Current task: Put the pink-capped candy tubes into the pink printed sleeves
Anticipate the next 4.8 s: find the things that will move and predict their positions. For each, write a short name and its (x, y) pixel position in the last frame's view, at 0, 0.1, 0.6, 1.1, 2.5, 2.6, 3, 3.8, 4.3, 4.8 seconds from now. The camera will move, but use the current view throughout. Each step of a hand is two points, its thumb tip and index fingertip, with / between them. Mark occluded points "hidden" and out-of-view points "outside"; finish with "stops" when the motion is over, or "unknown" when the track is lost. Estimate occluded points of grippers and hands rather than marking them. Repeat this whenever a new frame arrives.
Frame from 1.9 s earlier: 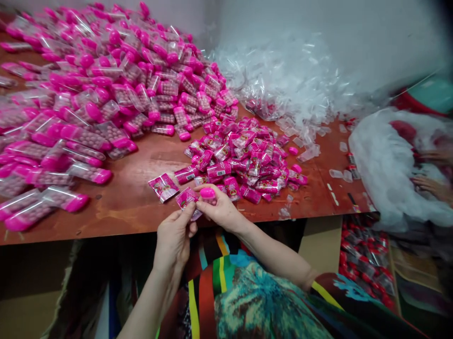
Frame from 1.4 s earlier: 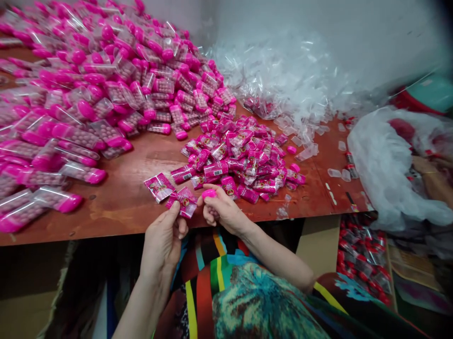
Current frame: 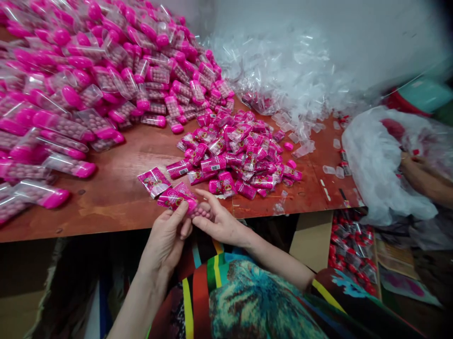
pink-capped candy tube: (198, 209) (193, 210) (190, 208) (186, 204) (206, 178) (238, 160) hidden hidden hidden hidden
pink printed sleeve: (184, 195) (182, 194) (183, 194) (183, 200) (205, 177) (238, 159) hidden hidden hidden hidden
pink printed sleeve: (168, 199) (168, 199) (168, 199) (168, 199) (168, 199) (168, 199) (185, 202) (173, 230) (136, 201) (18, 219)
left hand: (191, 201)/(185, 225) (188, 201)/(184, 223) (186, 201)/(194, 212) (194, 208)/(199, 221) (180, 208)/(174, 195) (180, 210)/(176, 198) (188, 219)/(194, 209) (181, 228)/(182, 244) (158, 201)/(165, 214) (45, 207)/(59, 222)
right hand: (195, 220)/(193, 192) (198, 220)/(194, 195) (191, 218)/(191, 194) (193, 215)/(191, 195) (217, 186)/(216, 174) (241, 162)/(242, 147) (205, 204)/(198, 197) (183, 221)/(174, 213) (167, 197)/(155, 190) (69, 177)/(63, 167)

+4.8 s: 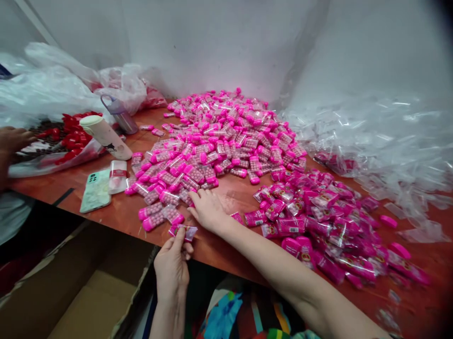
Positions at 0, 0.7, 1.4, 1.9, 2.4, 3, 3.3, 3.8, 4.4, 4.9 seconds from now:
pink printed sleeve: (183, 232) (230, 244) (269, 264) (273, 262) (272, 259) (283, 258) (274, 249) (274, 250) (286, 266) (268, 249)
pink-capped candy tube: hidden (253, 254) (294, 280) (290, 274) (292, 271) (295, 280) (285, 274) (285, 270) (284, 268) (267, 251)
left hand: (190, 227)/(189, 238) (235, 247)/(236, 253) (270, 257)/(270, 265) (279, 259)/(275, 271) (277, 258)/(272, 268) (294, 271)/(290, 283) (286, 263)/(285, 276) (290, 265)/(289, 283) (297, 276)/(292, 268) (279, 257)/(269, 250)
right hand: (194, 205)/(192, 197) (243, 269)/(235, 247) (297, 275)/(279, 269) (288, 282)/(283, 260) (290, 281)/(289, 258) (290, 290)/(287, 259) (291, 293)/(287, 259) (293, 281)/(281, 257) (292, 285)/(282, 259) (315, 280)/(307, 263)

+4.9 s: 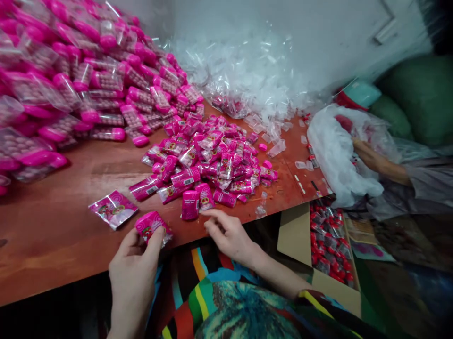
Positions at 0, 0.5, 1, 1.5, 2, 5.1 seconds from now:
pink printed sleeve: (153, 227) (170, 194) hidden hidden hidden hidden
pink-capped candy tube: (154, 229) (170, 196) hidden hidden hidden hidden
left hand: (167, 228)/(160, 225) (184, 193)/(157, 183) (180, 170)/(153, 153) (176, 156)/(158, 144) (176, 156)/(160, 150) unknown
right hand: (206, 226)/(201, 215) (191, 204)/(201, 178) (185, 201)/(194, 174) (186, 198)/(197, 173) (190, 183)/(202, 160) unknown

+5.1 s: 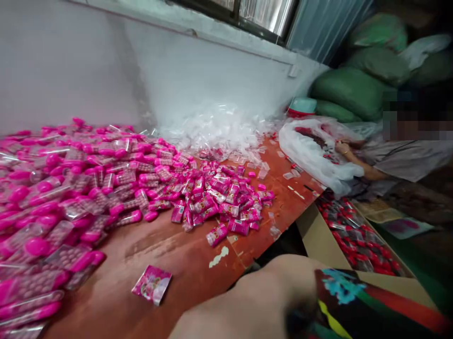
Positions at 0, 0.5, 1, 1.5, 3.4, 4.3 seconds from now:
pile of sleeved candy tubes: (223, 200) (223, 200) (228, 196) (228, 191) (226, 197) (219, 193)

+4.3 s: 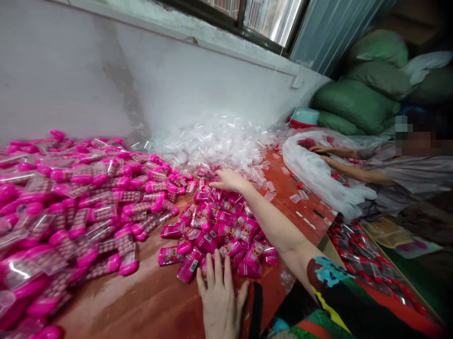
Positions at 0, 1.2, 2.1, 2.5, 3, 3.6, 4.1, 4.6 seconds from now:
pile of sleeved candy tubes: (221, 229) (230, 230) stops
pink-capped candy tube: hidden hidden (141, 281) (141, 281) (141, 281) (155, 281) (179, 336) (176, 321)
left hand: (238, 278)/(228, 256) outside outside outside outside outside outside outside
right hand: (208, 184)/(213, 177) (124, 264)/(130, 238) outside/(216, 325) (235, 326)/(221, 318) outside (156, 299)/(141, 300) outside outside/(153, 328)

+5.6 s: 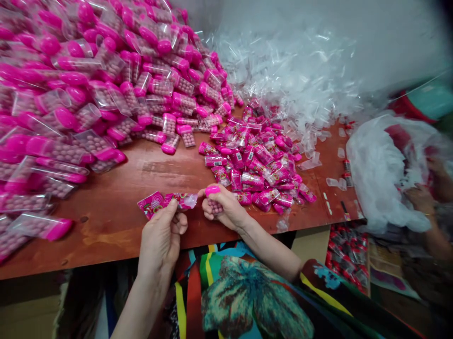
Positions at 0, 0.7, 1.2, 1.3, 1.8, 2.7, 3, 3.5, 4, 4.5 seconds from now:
pink printed sleeve: (181, 201) (184, 200) (184, 200) (188, 199) (182, 196) (201, 202) (198, 181) hidden hidden hidden
pink-capped candy tube: (214, 200) (205, 213) (205, 215) (205, 213) (197, 210) (204, 204) (200, 183) hidden hidden hidden
pink-capped candy tube: (187, 136) (187, 136) (187, 136) (187, 136) (187, 136) (187, 136) (187, 136) (184, 136) (201, 168) (201, 186)
pink printed sleeve: (151, 204) (151, 204) (151, 204) (151, 204) (151, 204) (151, 204) (147, 205) (151, 206) (154, 208) (185, 202)
left hand: (181, 200)/(178, 211) (186, 198)/(189, 214) (200, 205)/(194, 223) (202, 206)/(197, 224) (198, 203)/(195, 223) (192, 217)/(193, 216) (163, 220)/(157, 196) unknown
right hand: (206, 194)/(205, 194) (203, 206)/(193, 194) (200, 212)/(195, 195) (199, 216)/(195, 195) (201, 219)/(198, 198) (209, 206)/(206, 196) (190, 206)/(182, 195) (186, 139)/(189, 133) (197, 174)/(195, 161) (188, 196)/(195, 184)

